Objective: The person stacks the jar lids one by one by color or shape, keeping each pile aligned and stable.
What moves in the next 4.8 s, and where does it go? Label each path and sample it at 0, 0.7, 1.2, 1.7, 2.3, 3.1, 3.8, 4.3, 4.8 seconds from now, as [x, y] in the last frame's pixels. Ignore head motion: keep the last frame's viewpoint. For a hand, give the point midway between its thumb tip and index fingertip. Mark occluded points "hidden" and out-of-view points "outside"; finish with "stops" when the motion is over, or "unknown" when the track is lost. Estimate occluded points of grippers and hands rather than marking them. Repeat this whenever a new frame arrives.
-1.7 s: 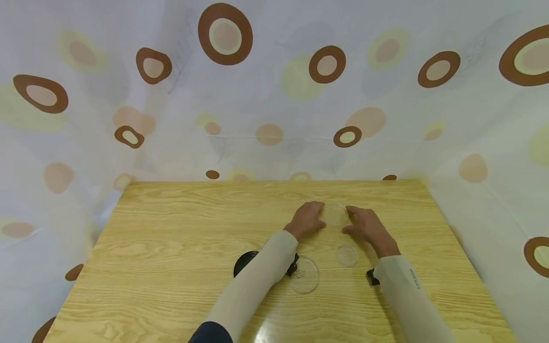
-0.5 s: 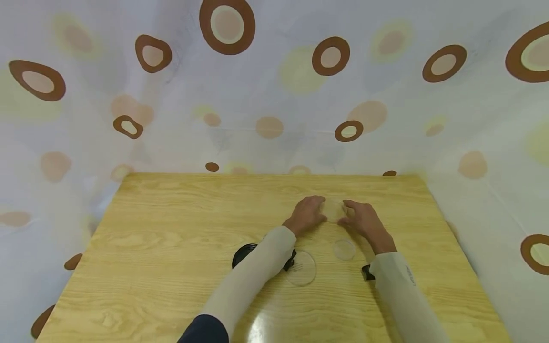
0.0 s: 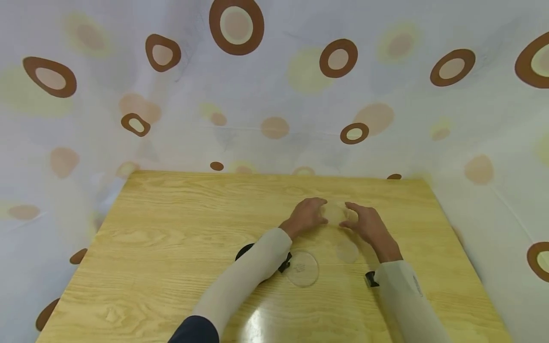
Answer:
medium translucent plastic lid: [335, 212] [328, 217] [321, 226] [318, 230] [312, 239] [307, 252] [303, 262] stops
left hand: [331, 210] [325, 214] [319, 223] unknown
right hand: [346, 212] [340, 216] [335, 225] [331, 230] [326, 239] [321, 249] [317, 260] unknown

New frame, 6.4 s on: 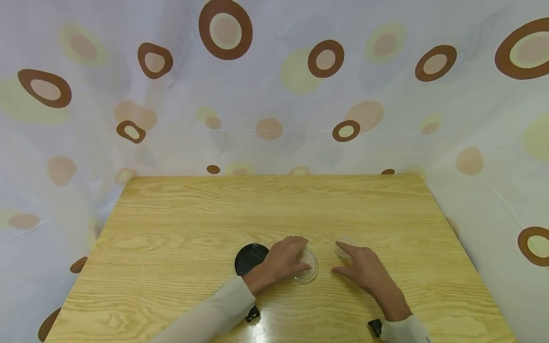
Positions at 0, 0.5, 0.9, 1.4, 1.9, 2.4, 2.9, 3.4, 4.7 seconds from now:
small translucent plastic lid: [345, 246] [345, 246] [345, 246] [345, 246] [345, 246] [346, 246] [346, 247] [343, 249] [320, 251]
left hand: [315, 250] [327, 249] [334, 244] [336, 244] [340, 243] [343, 243] [343, 243] [341, 245] [319, 246]
right hand: [339, 253] [350, 249] [359, 244] [364, 246] [359, 246] [356, 246] [356, 245] [353, 246] [330, 248]

